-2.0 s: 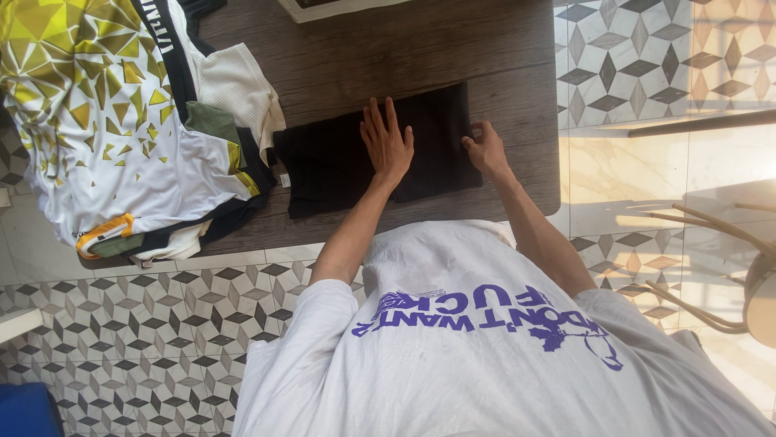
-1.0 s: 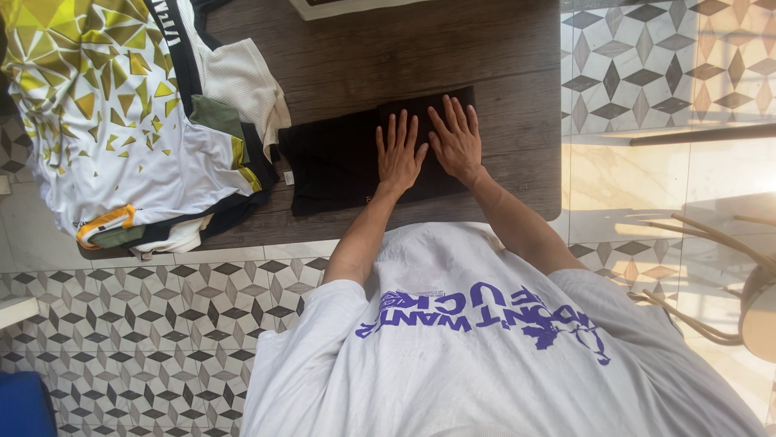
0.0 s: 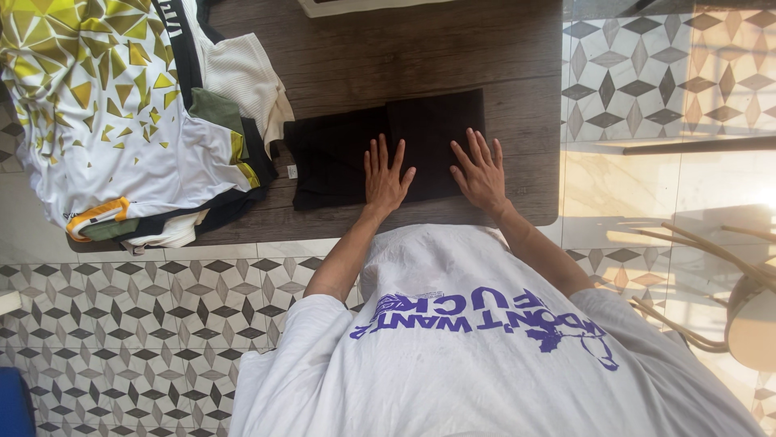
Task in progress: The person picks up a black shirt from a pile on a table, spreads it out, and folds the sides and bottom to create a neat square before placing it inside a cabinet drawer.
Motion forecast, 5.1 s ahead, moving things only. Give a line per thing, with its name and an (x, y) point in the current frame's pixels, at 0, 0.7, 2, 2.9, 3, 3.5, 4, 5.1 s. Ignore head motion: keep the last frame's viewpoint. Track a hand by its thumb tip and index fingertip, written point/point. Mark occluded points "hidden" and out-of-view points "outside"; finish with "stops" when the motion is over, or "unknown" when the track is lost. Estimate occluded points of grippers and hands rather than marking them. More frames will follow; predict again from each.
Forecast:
black t-shirt with orange logo: (386, 151) (431, 139) (401, 143) (406, 148) (409, 148) (421, 151) (422, 147) (436, 158)
left hand: (417, 171)/(406, 143) (442, 158)/(445, 132) (377, 142)/(357, 142) (412, 134)/(406, 111) (413, 136)/(404, 112) (408, 142)/(383, 116) (423, 167)/(414, 137) (424, 203)/(407, 184)
right hand: (454, 169)/(456, 145) (516, 145)/(544, 131) (408, 153)/(407, 123) (415, 134)/(418, 107) (418, 134)/(427, 106) (441, 134)/(456, 104) (426, 171)/(420, 145) (456, 119)/(469, 116)

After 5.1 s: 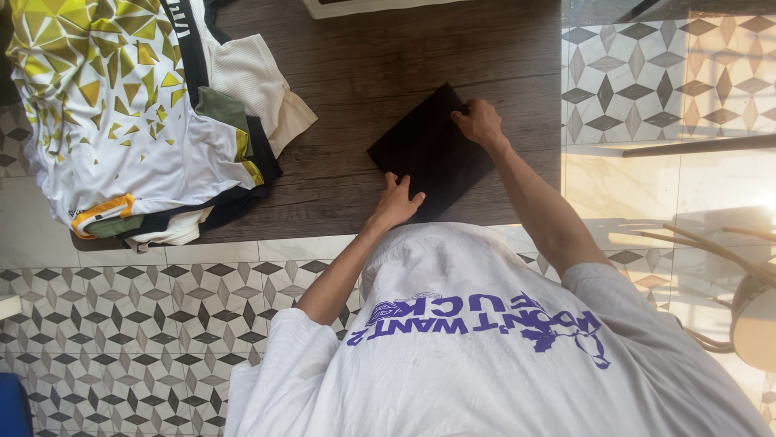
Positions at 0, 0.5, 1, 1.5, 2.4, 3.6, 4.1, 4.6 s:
black t-shirt with orange logo: (434, 152) (451, 147) (437, 102) (430, 139) stops
tinted translucent cabinet door: hidden hidden hidden hidden outside (637, 37) (649, 35) (629, 33)
left hand: (422, 195)/(405, 178) (402, 158)/(440, 183) (359, 95)/(405, 84) (403, 123)/(384, 116) (401, 142)/(373, 132) (398, 140)/(372, 130) (399, 134)/(366, 116) outside
right hand: (453, 113)/(466, 112) (433, 126)/(446, 101) (439, 143)/(413, 117) (433, 187)/(406, 167) outside (628, 57)/(637, 56) (639, 53)/(663, 49) (552, 113)/(574, 107)

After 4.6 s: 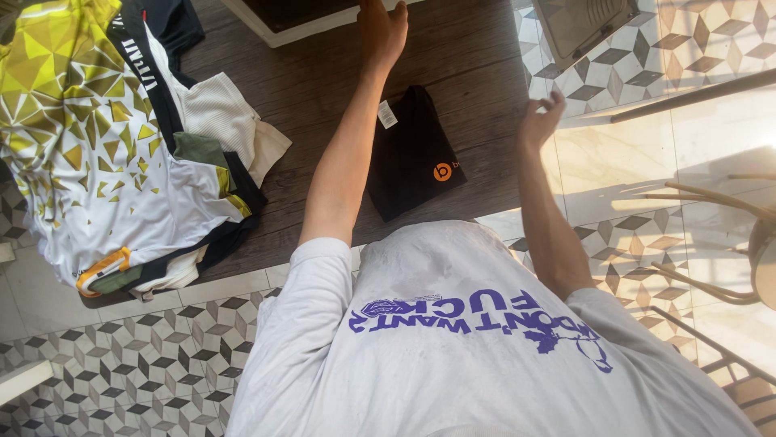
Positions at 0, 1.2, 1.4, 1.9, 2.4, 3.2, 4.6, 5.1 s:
tinted translucent cabinet door: (309, 10) (315, 11) (317, 15) (304, 60) (266, 84) (255, 73) stops
left hand: (401, 7)/outside outside (413, 14)/outside (362, 107)/(334, 102) (278, 135)/(262, 134) (390, 164)/(368, 169) unknown
right hand: (530, 101)/(552, 91) (438, 151)/(445, 137) (439, 150)/(448, 137) (432, 155)/(455, 133) (435, 156)/(453, 146) (445, 148)/(457, 134) unknown

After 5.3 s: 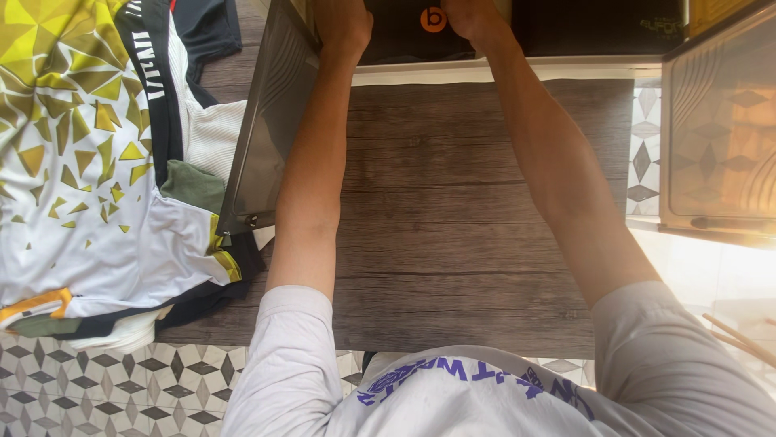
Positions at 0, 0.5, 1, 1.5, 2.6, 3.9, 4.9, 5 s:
black t-shirt with orange logo: hidden (405, 28) (411, 85) (411, 85) (411, 85) hidden hidden hidden
tinted translucent cabinet door: (269, 119) (269, 119) (269, 119) (269, 119) (301, 120) (381, 47) (389, 45) (391, 43)
tinted translucent cabinet door: (725, 127) (725, 127) (725, 127) (725, 127) (725, 127) (708, 138) (642, 62) (649, 54)

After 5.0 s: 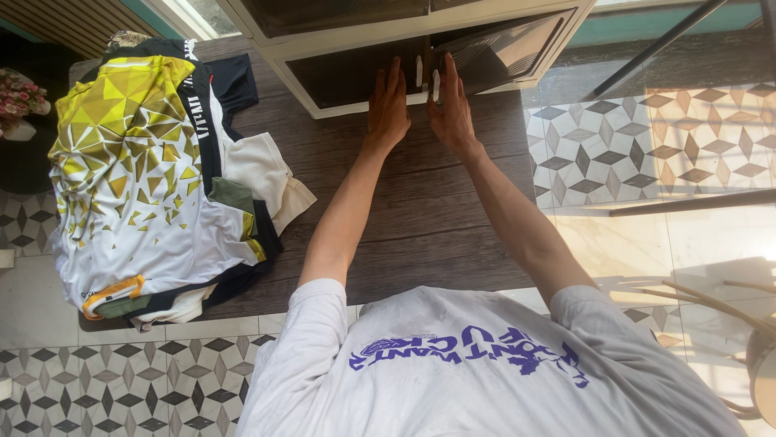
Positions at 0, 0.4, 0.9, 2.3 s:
left hand: (398, 110)/(400, 71) (404, 112)/(401, 75) (407, 115)/(406, 79) (249, 212)/(213, 204)
right hand: (432, 103)/(451, 54) (422, 96)/(445, 41) (421, 99)/(443, 43) (458, 239)/(464, 214)

